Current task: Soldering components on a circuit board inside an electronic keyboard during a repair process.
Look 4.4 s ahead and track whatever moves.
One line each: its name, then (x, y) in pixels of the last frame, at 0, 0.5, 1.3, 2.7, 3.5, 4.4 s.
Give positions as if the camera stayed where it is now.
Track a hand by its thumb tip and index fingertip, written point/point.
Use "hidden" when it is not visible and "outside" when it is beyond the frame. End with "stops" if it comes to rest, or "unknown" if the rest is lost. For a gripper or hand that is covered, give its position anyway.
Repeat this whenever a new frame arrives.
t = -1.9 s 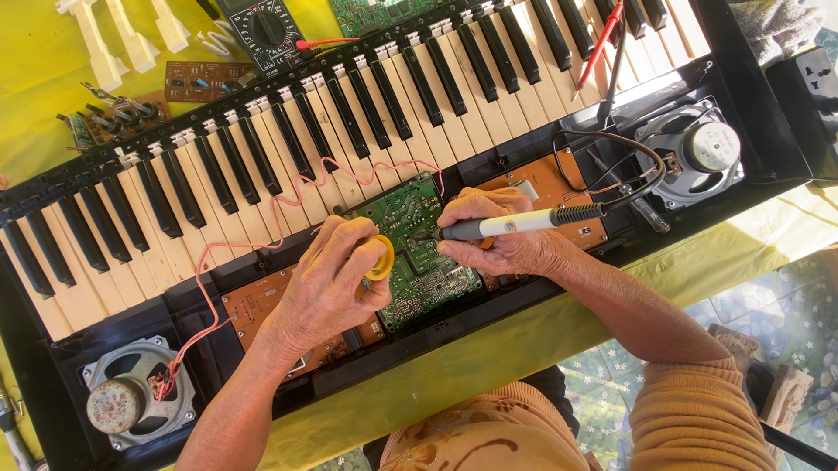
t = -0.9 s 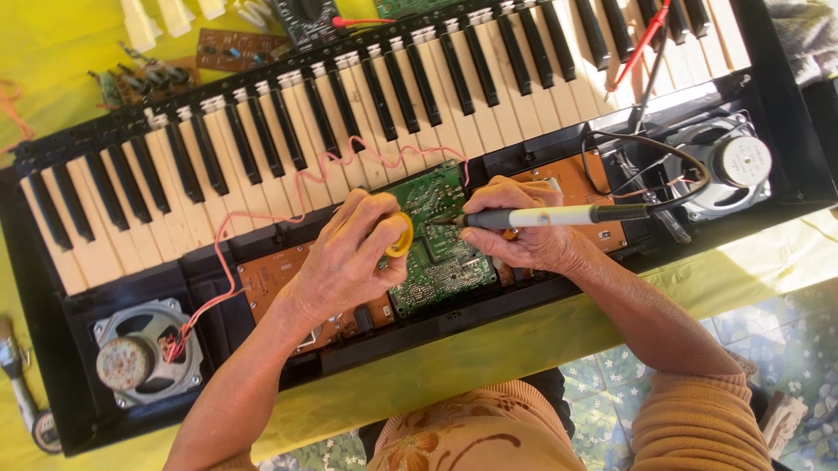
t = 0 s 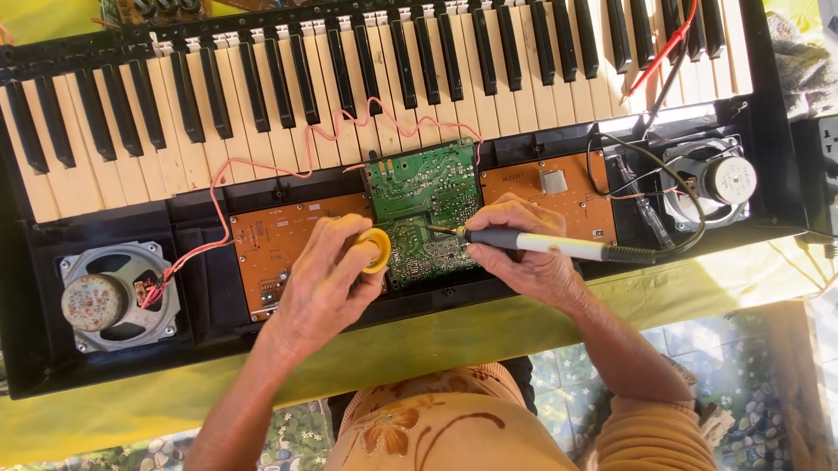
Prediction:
white and grey soldering iron: (534, 242) (521, 281) stops
yellow solder wire spool: (372, 251) (376, 275) (383, 270) (387, 275) stops
left hand: (373, 258)/(377, 257) (388, 281)/(380, 280) (398, 278)/(386, 277) (399, 284)/(392, 272) stops
right hand: (467, 242)/(471, 225) (464, 262)/(472, 246) (462, 262)/(471, 246) (472, 265)/(478, 253) stops

